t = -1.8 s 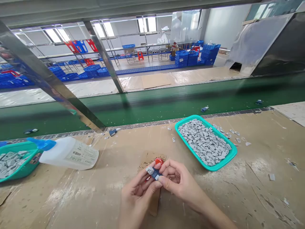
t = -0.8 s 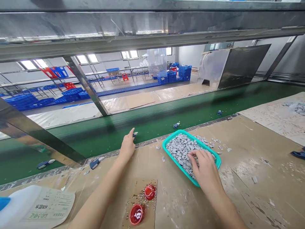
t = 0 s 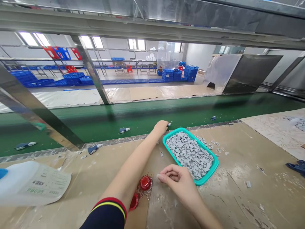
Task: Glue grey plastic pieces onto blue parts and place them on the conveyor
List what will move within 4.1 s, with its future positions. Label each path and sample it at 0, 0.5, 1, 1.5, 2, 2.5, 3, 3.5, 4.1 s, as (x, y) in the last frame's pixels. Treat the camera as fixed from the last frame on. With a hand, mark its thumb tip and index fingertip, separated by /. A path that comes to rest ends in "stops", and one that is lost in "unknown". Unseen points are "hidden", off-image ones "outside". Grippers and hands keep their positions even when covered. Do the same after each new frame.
blue part with grey tip: (168, 125) (103, 169) outside (114, 228) (129, 219) (140, 216) (127, 197) (113, 159) (122, 130)
small grey plastic piece: (158, 176) (146, 184) (146, 185) (144, 199) (143, 208) (149, 212) (125, 203) hidden hidden
left hand: (170, 125)/(169, 122) (125, 161)/(125, 149) outside/(91, 220) (134, 216)/(128, 207) (142, 217)/(136, 208) (146, 219)/(141, 209) (127, 202)/(127, 184) (114, 163)/(115, 152) (124, 133)/(124, 127)
right hand: (158, 176)/(160, 178) (147, 182)/(149, 185) (145, 183)/(149, 186) (146, 196)/(149, 202) (144, 206)/(149, 207) (146, 213)/(151, 212) (184, 160)/(182, 159) (189, 159)/(188, 160) (151, 185)/(154, 182)

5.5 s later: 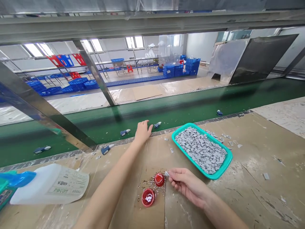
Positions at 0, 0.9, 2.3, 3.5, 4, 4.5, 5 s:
blue part with grey tip: (157, 125) (127, 180) (125, 215) (160, 207) (159, 200) (137, 181) (125, 154)
small grey plastic piece: (167, 174) (172, 174) (163, 180) (165, 207) (162, 202) hidden hidden
left hand: (152, 126)/(150, 122) (130, 178)/(127, 171) (132, 213)/(126, 202) (160, 210)/(157, 206) (165, 207)/(157, 192) (138, 183)/(134, 170) (124, 157)/(126, 149)
right hand: (169, 172)/(169, 176) (174, 172)/(174, 176) (163, 180)/(166, 182) (163, 210)/(163, 205) (164, 200)/(166, 204) (192, 158)/(189, 158) (193, 151)/(193, 151)

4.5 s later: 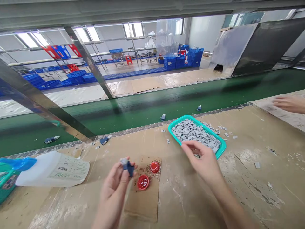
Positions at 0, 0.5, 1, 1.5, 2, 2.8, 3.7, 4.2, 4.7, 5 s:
blue part with grey tip: (128, 167) (121, 143) (127, 130) (143, 120) (18, 149) stops
blue part with grey tip: (163, 117) (163, 117) (163, 117) (163, 117) (112, 158) (123, 192) (145, 186) (125, 160) (131, 120) (86, 135)
blue part with grey tip: (199, 108) (199, 108) (199, 108) (199, 108) (199, 108) (199, 108) (199, 108) (199, 108) (199, 108) (141, 116)
small grey plastic piece: hidden hidden hidden (174, 145) (156, 165) (153, 176) (154, 186) hidden hidden hidden
left hand: (131, 169)/(129, 158) (121, 147)/(123, 140) (128, 134)/(129, 128) (146, 121)/(144, 118) (126, 158)/(123, 150) (145, 188)/(136, 183) (158, 191)/(151, 182) (124, 163)/(121, 153) (132, 121)/(130, 117) (139, 120)/(137, 117)
right hand: (184, 147)/(182, 147) (188, 142)/(187, 142) (187, 144)/(189, 146) (176, 145)/(175, 146) (155, 163)/(158, 166) (154, 173)/(155, 177) (152, 187)/(156, 186) (193, 143)/(192, 140) (191, 143)/(190, 146) (189, 140)/(188, 142)

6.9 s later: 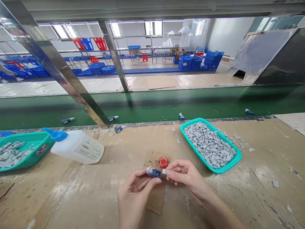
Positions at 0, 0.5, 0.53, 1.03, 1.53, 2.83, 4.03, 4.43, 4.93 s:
blue part with grey tip: (154, 172) (164, 172) (165, 172) (156, 153) (147, 115) (115, 116) stops
blue part with grey tip: (182, 116) (182, 116) (182, 116) (182, 116) (182, 116) (138, 185) (156, 178) (163, 179) (169, 172)
small grey plastic piece: hidden hidden hidden hidden hidden (167, 160) (163, 177) (166, 181) (170, 176)
left hand: (160, 179)/(152, 173) (165, 179)/(159, 172) (165, 180)/(160, 172) (151, 160)/(150, 148) (147, 118)/(147, 113) (142, 190)/(136, 180) (160, 183)/(157, 175) (164, 185)/(163, 178) (170, 182)/(167, 174)
right hand: (167, 172)/(167, 173) (167, 177)/(167, 171) (167, 178)/(167, 171) (193, 149)/(190, 148) (201, 144)/(201, 144) (167, 161)/(169, 163) (165, 178)/(168, 180) (167, 183)/(166, 181) (170, 177)/(172, 179)

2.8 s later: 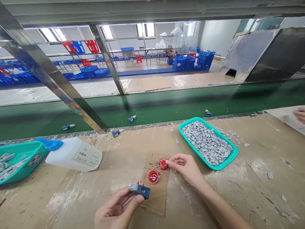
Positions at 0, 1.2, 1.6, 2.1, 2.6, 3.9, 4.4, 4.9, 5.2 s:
blue part with grey tip: (140, 190) (158, 181) (165, 180) (170, 174) (150, 146) (145, 116) stops
blue part with grey tip: (208, 113) (208, 113) (208, 113) (208, 113) (208, 113) (165, 113) (144, 176) (144, 182) (149, 177)
small grey plastic piece: (167, 162) (165, 179) (168, 183) (171, 177) (145, 151) hidden hidden hidden hidden
small grey plastic piece: hidden hidden hidden hidden hidden (199, 139) (168, 161) stops
left hand: (145, 194)/(138, 184) (162, 185)/(158, 177) (166, 187)/(164, 180) (172, 183)/(168, 175) (151, 151)/(147, 140) (164, 115)/(162, 113) (143, 177)/(134, 174) (146, 184)/(137, 181) (151, 180)/(142, 177)
right hand: (167, 162)/(170, 164) (167, 180)/(169, 181) (168, 184)/(168, 182) (171, 178)/(173, 180) (203, 144)/(199, 141) (200, 139)/(201, 141) (168, 162)/(169, 163) (166, 163)/(169, 165) (170, 163)/(170, 165)

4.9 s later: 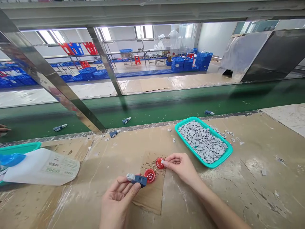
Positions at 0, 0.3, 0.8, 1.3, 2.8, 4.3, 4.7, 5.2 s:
blue part with grey tip: (137, 179) (142, 174) (155, 171) (162, 171) (122, 123) stops
blue part with grey tip: (209, 113) (209, 113) (209, 113) (209, 113) (176, 114) (138, 178) (154, 174) (162, 178)
small grey plastic piece: (163, 162) (163, 162) (160, 174) (163, 177) hidden hidden hidden hidden
small grey plastic piece: hidden hidden hidden hidden (177, 147) (164, 162) (162, 170) (164, 180)
left hand: (140, 183)/(132, 180) (146, 179)/(137, 176) (158, 177)/(151, 173) (162, 180)/(156, 172) (174, 117)/(175, 113) (140, 180)/(132, 174) (156, 177)/(150, 172) (162, 183)/(157, 180)
right hand: (162, 162)/(165, 164) (165, 162)/(166, 164) (162, 175)/(163, 174) (162, 177)/(163, 177) (179, 148)/(177, 147) (165, 162)/(165, 165) (165, 170)/(165, 172) (165, 182)/(164, 177)

